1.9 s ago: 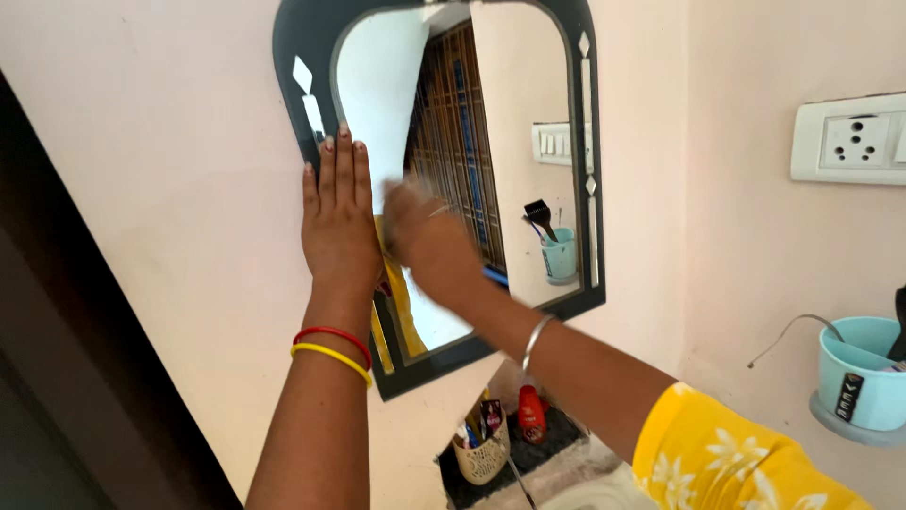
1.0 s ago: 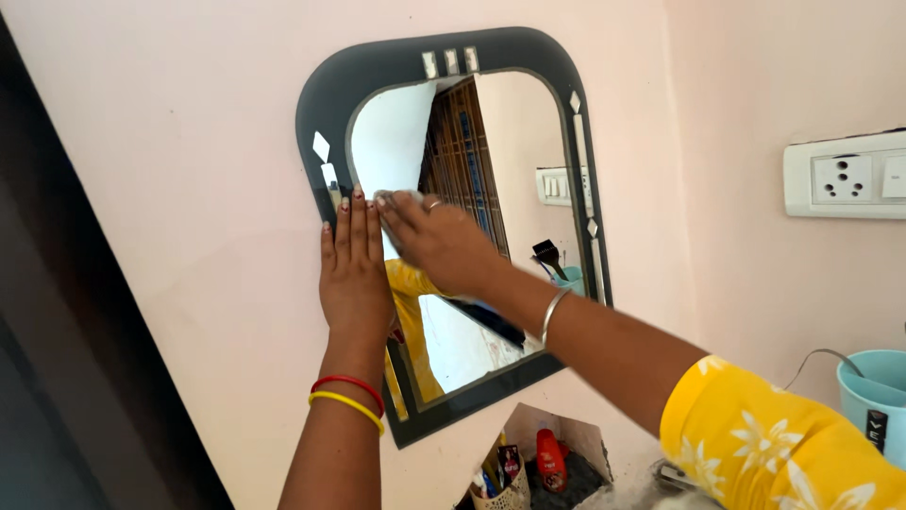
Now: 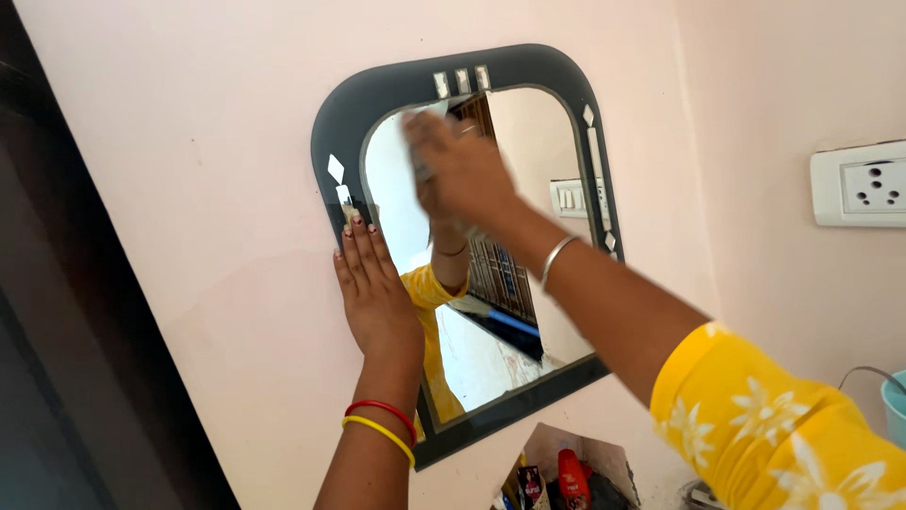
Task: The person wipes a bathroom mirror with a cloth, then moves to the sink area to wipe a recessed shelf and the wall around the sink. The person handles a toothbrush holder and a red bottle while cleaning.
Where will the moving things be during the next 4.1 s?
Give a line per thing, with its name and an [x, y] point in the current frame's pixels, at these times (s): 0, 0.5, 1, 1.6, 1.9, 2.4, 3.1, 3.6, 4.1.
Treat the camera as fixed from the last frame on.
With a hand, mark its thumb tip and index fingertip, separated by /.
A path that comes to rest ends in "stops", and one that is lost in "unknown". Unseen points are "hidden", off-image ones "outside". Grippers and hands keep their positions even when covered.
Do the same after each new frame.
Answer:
grey cleaning cloth: [422, 139] [543, 166] [559, 198] [389, 189] [425, 270] [489, 146] [442, 294] [569, 200] [439, 318]
right hand: [440, 174]/[405, 112] [541, 149]/[554, 90] [547, 176]/[567, 164] [405, 233]/[370, 176] [433, 305]/[401, 284] [504, 152]/[486, 103] [448, 323]/[415, 302] [567, 204]/[582, 147] [456, 355]/[419, 333]

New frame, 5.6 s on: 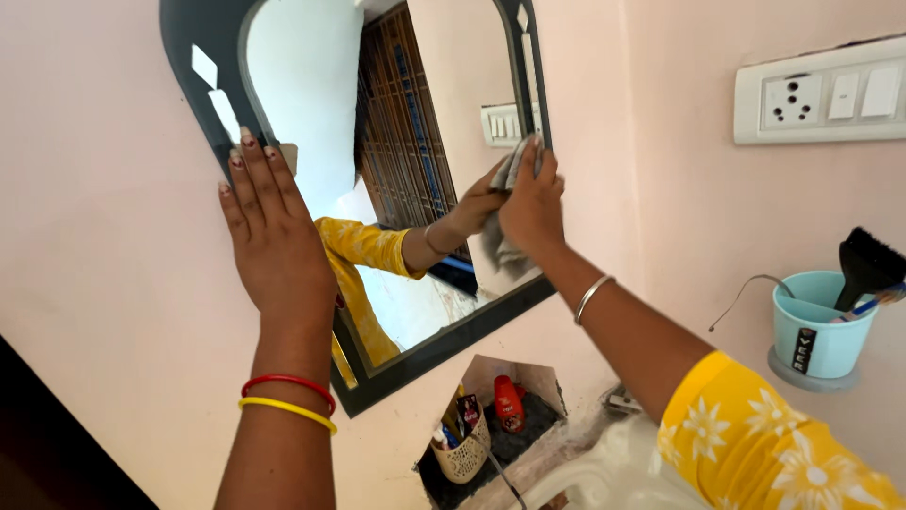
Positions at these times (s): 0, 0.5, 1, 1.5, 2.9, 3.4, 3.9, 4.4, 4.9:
grey cleaning cloth: [518, 184] [366, 256] [483, 151] [385, 101] [482, 61] [508, 189] [520, 295] [471, 319] [527, 266]
left hand: [305, 219]/[263, 143] [302, 228]/[264, 149] [300, 230]/[260, 146] [305, 236]/[255, 154] [304, 257]/[250, 160] [284, 235]/[240, 155] [331, 290]/[235, 170] [368, 347]/[305, 250] [399, 365]/[316, 277]
right hand: [515, 197]/[533, 136] [394, 287]/[365, 251] [483, 143]/[497, 84] [406, 129]/[385, 75] [483, 62]/outside [503, 195]/[530, 146] [507, 266]/[537, 245] [459, 299]/[477, 252] [544, 295]/[531, 236]

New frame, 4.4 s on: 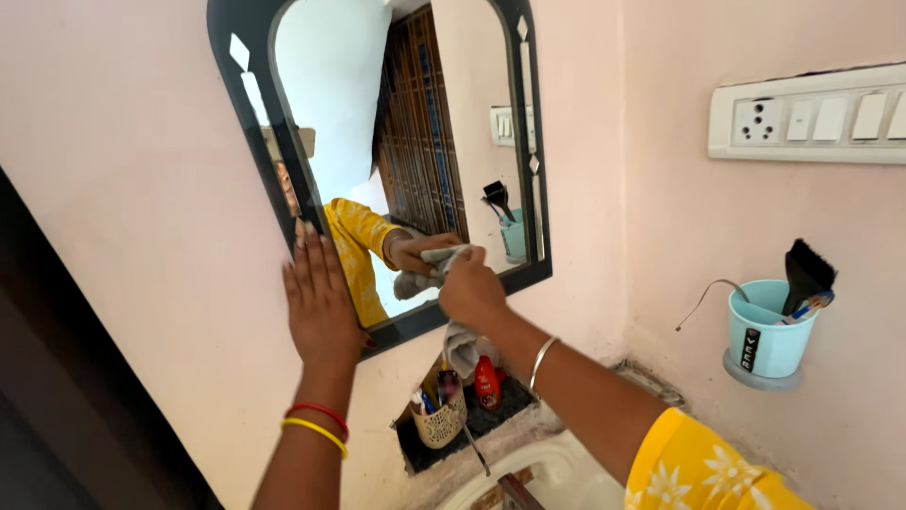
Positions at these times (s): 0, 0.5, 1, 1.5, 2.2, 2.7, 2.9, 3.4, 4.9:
grey cleaning cloth: [459, 312] [514, 270] [388, 325] [511, 310] [566, 305] [427, 335] [373, 364] [496, 298] [544, 230]
left hand: [365, 324]/[321, 233] [391, 344]/[328, 258] [370, 313]/[328, 255] [393, 347]/[331, 262] [392, 349]/[325, 267] [361, 362]/[320, 279] [338, 324]/[322, 273] [401, 353]/[321, 273] [397, 348]/[318, 273]
right hand: [450, 292]/[470, 253] [527, 297]/[519, 244] [404, 366]/[377, 323] [513, 317]/[520, 272] [575, 311]/[546, 270] [439, 371]/[422, 327] [371, 396]/[355, 369] [517, 328]/[488, 293] [552, 233]/[538, 189]

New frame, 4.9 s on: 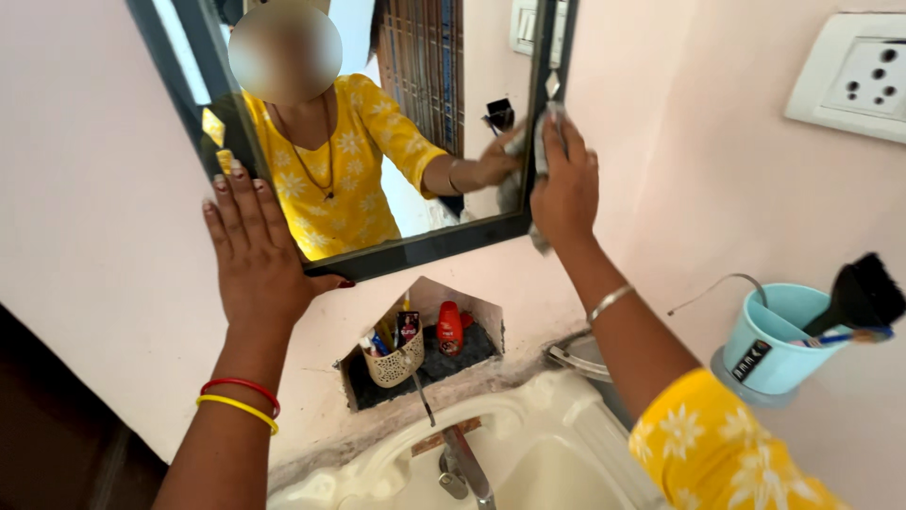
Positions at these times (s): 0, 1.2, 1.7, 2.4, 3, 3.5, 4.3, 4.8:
grey cleaning cloth: [544, 170] [317, 270] [277, 193] [321, 298] [485, 248] [513, 271] [468, 259] [377, 273]
left hand: [348, 284]/[253, 182] [274, 258]/[215, 178] [244, 293]/[209, 214] [293, 331]/[293, 268] [290, 332]/[278, 272] [301, 337]/[280, 271] stops
right hand: [553, 176]/[548, 116] [354, 304]/[292, 275] [305, 233]/[247, 195] [338, 330]/[304, 313] [502, 281]/[468, 245] [514, 275]/[524, 227] [462, 272]/[485, 214] [401, 309]/[357, 277]

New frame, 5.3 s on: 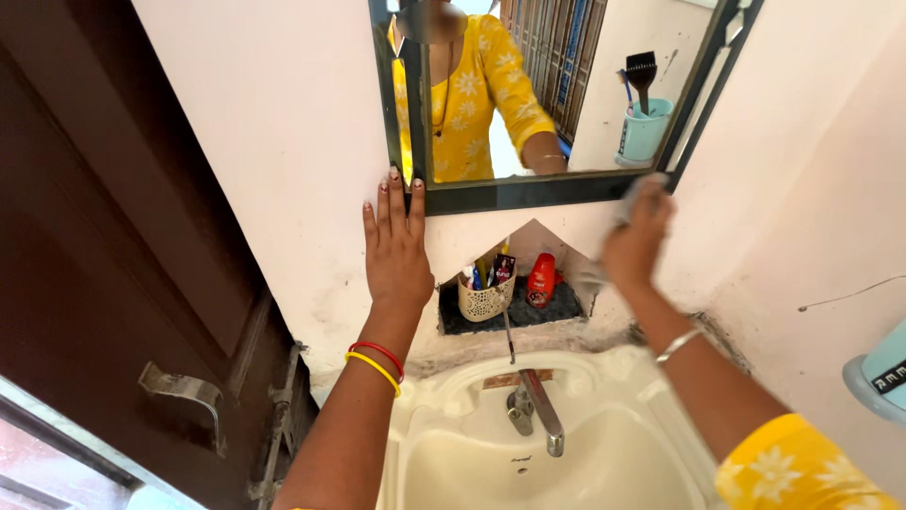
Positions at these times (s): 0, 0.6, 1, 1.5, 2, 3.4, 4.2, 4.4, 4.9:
grey cleaning cloth: [623, 220] [501, 205] [670, 205] [472, 191] [644, 179] [445, 216] [663, 207] [668, 208] [596, 396]
left hand: [409, 250]/[414, 180] [405, 247]/[416, 183] [407, 246]/[414, 182] [409, 247]/[416, 183] [408, 241]/[415, 180] [419, 230]/[426, 177] [409, 241]/[416, 181] [408, 243]/[415, 182] [467, 336]/[465, 278]
right hand: [627, 227]/[653, 173] [514, 241]/[486, 205] [673, 225]/[677, 171] [476, 238]/[461, 183] [642, 201]/[669, 138] [442, 252]/[443, 205] [671, 246]/[665, 187] [668, 247]/[669, 189] [582, 365]/[567, 328]

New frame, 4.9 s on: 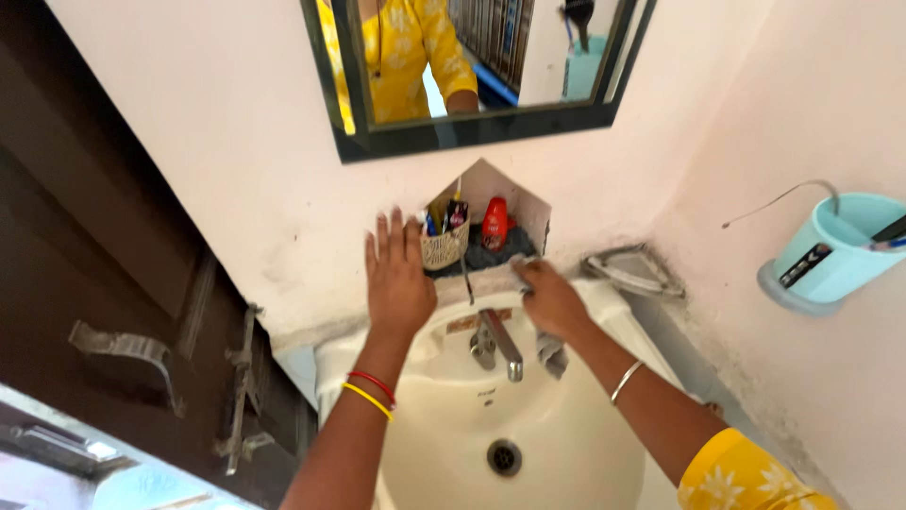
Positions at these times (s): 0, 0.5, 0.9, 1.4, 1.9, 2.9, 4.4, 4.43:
grey cleaning cloth: [544, 323] [488, 323] [491, 325] [494, 324] [496, 322] [488, 326] stops
cream perforated toothbrush holder: [444, 245] [444, 245] [434, 241] [441, 241] [436, 258] [429, 358] [446, 349] [445, 349]
left hand: [418, 278]/[410, 220] [420, 307]/[417, 280] [441, 276]/[438, 235] [440, 243]/[439, 244] [435, 271]/[435, 267] [412, 381]/[402, 377] [441, 386]/[429, 376] [440, 387]/[428, 376]
right hand: [530, 297]/[515, 264] [491, 349]/[491, 309] [494, 347]/[498, 315] stops

